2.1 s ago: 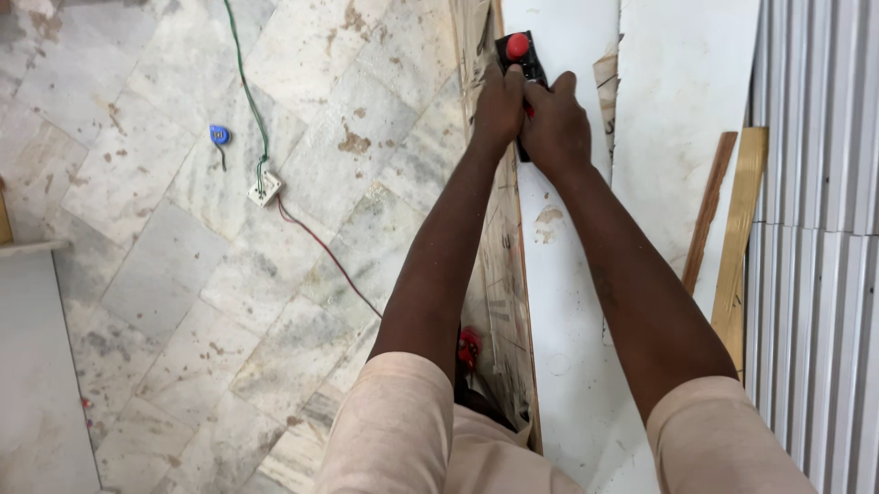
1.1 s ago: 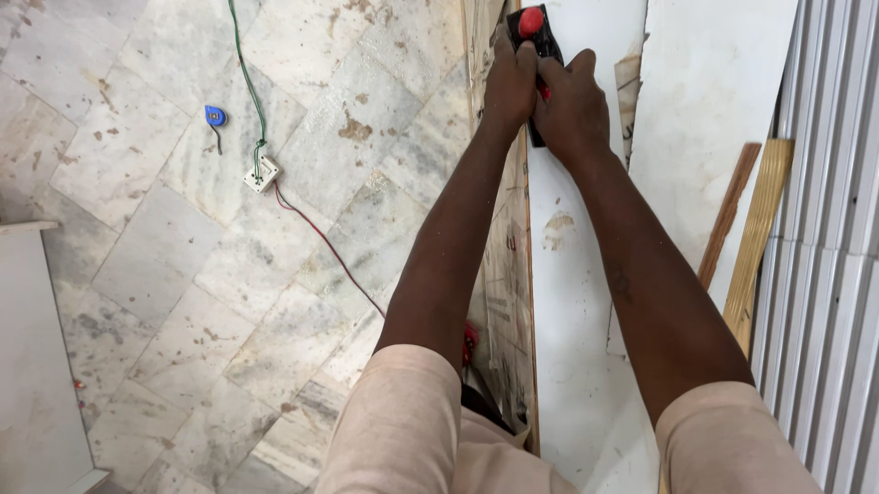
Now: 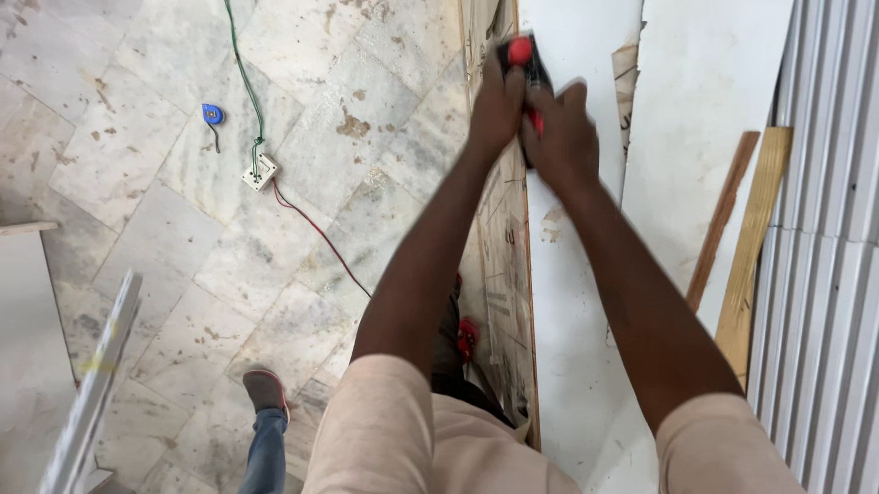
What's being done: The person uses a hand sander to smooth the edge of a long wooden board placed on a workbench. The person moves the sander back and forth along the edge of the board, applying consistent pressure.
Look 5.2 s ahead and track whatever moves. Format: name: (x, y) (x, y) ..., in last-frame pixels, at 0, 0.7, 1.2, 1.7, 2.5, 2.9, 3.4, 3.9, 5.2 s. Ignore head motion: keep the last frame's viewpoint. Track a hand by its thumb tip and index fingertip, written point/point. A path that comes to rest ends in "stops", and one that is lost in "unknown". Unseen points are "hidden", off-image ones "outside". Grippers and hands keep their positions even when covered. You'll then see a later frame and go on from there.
black hand plane with red knob: (529, 96) (531, 176) outside (546, 301) outside (529, 269) (512, 220) (520, 65) (525, 98)
left hand: (513, 71)/(500, 46) (514, 161)/(511, 134) outside (532, 291)/(519, 257) outside (515, 267)/(504, 237) (497, 213)/(489, 185) (508, 46)/(503, 44) (512, 89)/(506, 90)
right hand: (523, 129)/(530, 101) (525, 204)/(529, 178) outside (541, 327)/(545, 301) outside (523, 301)/(527, 273) (510, 249)/(513, 223) (513, 83)/(518, 58) unknown

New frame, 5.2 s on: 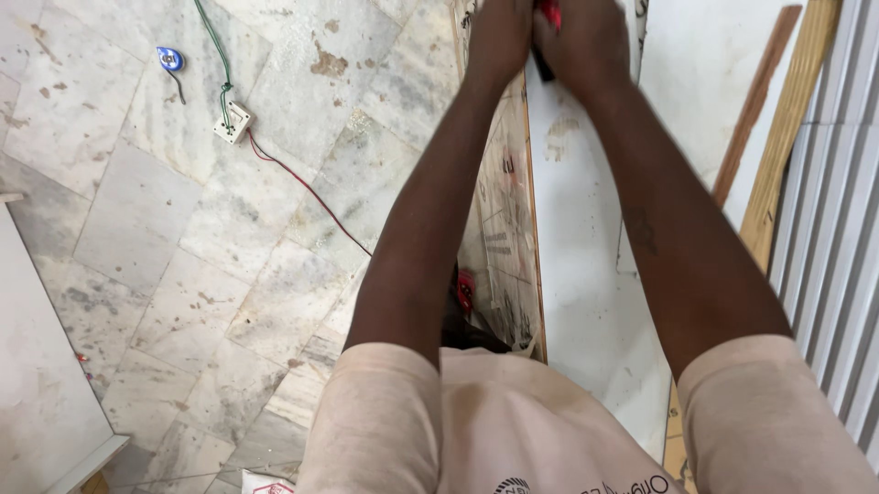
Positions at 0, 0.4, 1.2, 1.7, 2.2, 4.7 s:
black hand plane with red knob: (545, 15) (550, 301) (543, 192) (537, 110) (534, 314) (527, 108)
left hand: (531, 4)/(522, 7) (542, 294)/(524, 272) unknown

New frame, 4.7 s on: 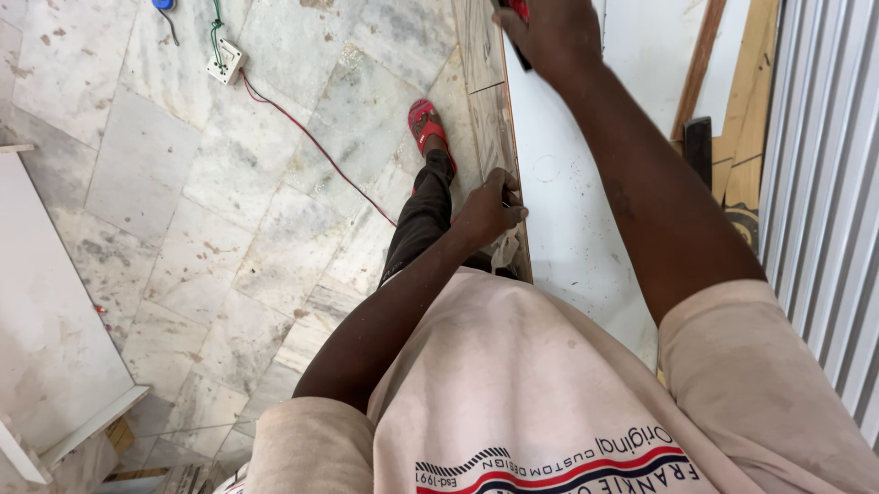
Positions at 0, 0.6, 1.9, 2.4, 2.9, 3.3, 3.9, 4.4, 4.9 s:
black hand plane with red knob: (518, 14) (557, 283) (518, 138) (542, 142) (548, 222) (550, 314) (520, 144) (525, 208) (508, 44)
left hand: (521, 213)/(512, 192) (536, 271)/(521, 260) (503, 141)/(495, 124) (542, 206)/(514, 205) (520, 224)/(518, 216) (540, 303)/(523, 286) (514, 137)/(505, 133) (512, 217)/(499, 194) (519, 109)/(490, 100)
right hand: (493, 18)/outside (546, 316)/(545, 284) (512, 169)/(520, 149) (530, 172)/(545, 145) (537, 249)/(548, 226) (541, 343)/(543, 320) (515, 172)/(521, 150) (522, 238)/(524, 219) (488, 50)/(504, 25)

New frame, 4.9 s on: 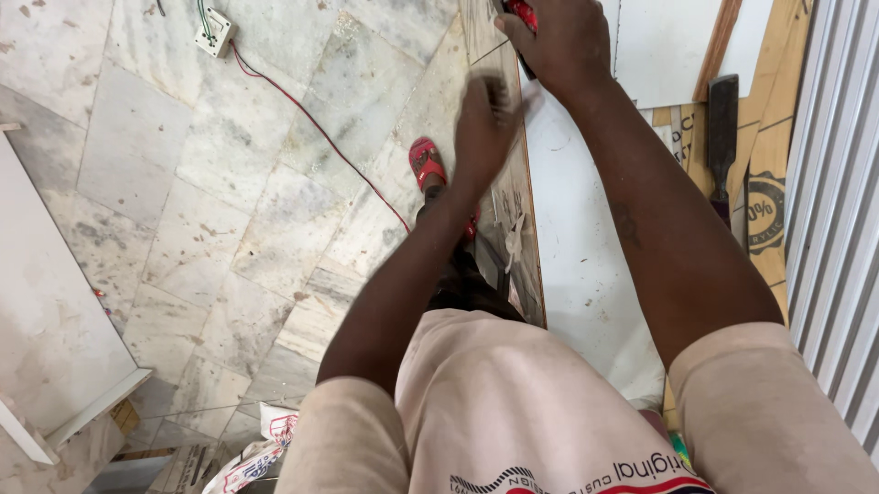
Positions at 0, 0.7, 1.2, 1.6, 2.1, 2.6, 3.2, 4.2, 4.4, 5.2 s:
black hand plane with red knob: (523, 16) (540, 46) (539, 79) (543, 155) (539, 205) (532, 181) (531, 11) outside outside outside
left hand: (533, 91)/(502, 79) (541, 170)/(528, 184) (531, 192)/(522, 166) (516, 175)/(503, 164) (522, 183)/(511, 185) (525, 176)/(517, 168) outside outside outside outside
right hand: (500, 24)/outside (517, 62)/(532, 28) (523, 106)/(535, 73) (535, 187)/(544, 157) (536, 241)/(538, 213) (532, 214)/(534, 183) (529, 56)/(529, 26) outside outside outside

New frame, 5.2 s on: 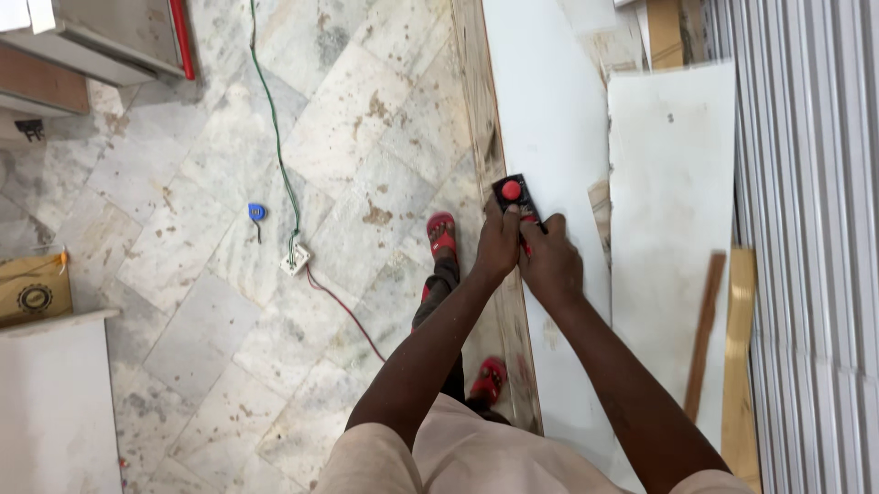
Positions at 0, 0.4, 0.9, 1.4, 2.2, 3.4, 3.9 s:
black hand plane with red knob: (523, 220) (528, 122) outside (532, 91) (524, 163) outside outside
left hand: (512, 209)/(507, 193) (517, 107)/(515, 92) outside (522, 69)/(511, 56) (514, 150)/(503, 133) outside outside
right hand: (521, 250)/(523, 228) (525, 154)/(528, 128) (536, 8)/outside (529, 111)/(531, 82) (521, 190)/(525, 167) outside outside

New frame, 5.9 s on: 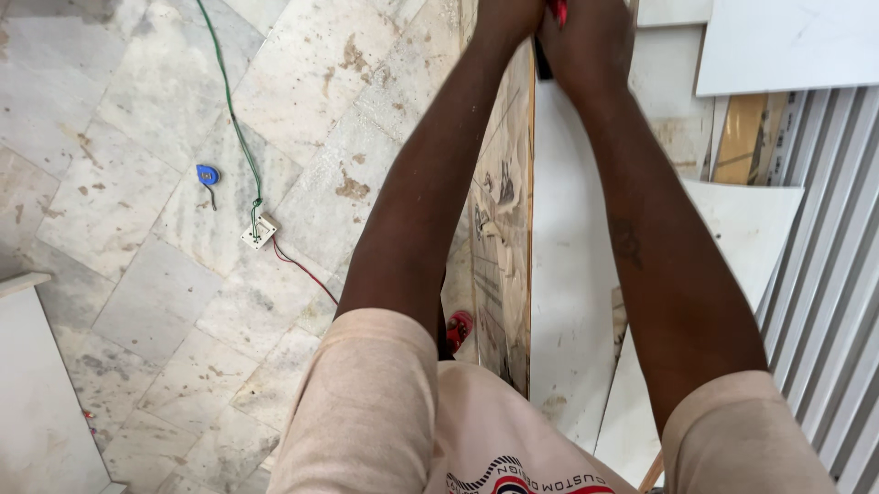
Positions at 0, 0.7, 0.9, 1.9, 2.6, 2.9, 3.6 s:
black hand plane with red knob: (552, 16) (526, 359) (528, 319) (550, 55) (527, 372) (527, 239) (537, 113)
left hand: outside (516, 344)/(503, 316) (515, 309)/(502, 282) (537, 31)/(530, 38) (518, 362)/(504, 345) (516, 225)/(503, 198) (542, 71)/(542, 74)
right hand: (545, 7)/outside (522, 389)/(524, 363) (525, 352)/(526, 326) unknown

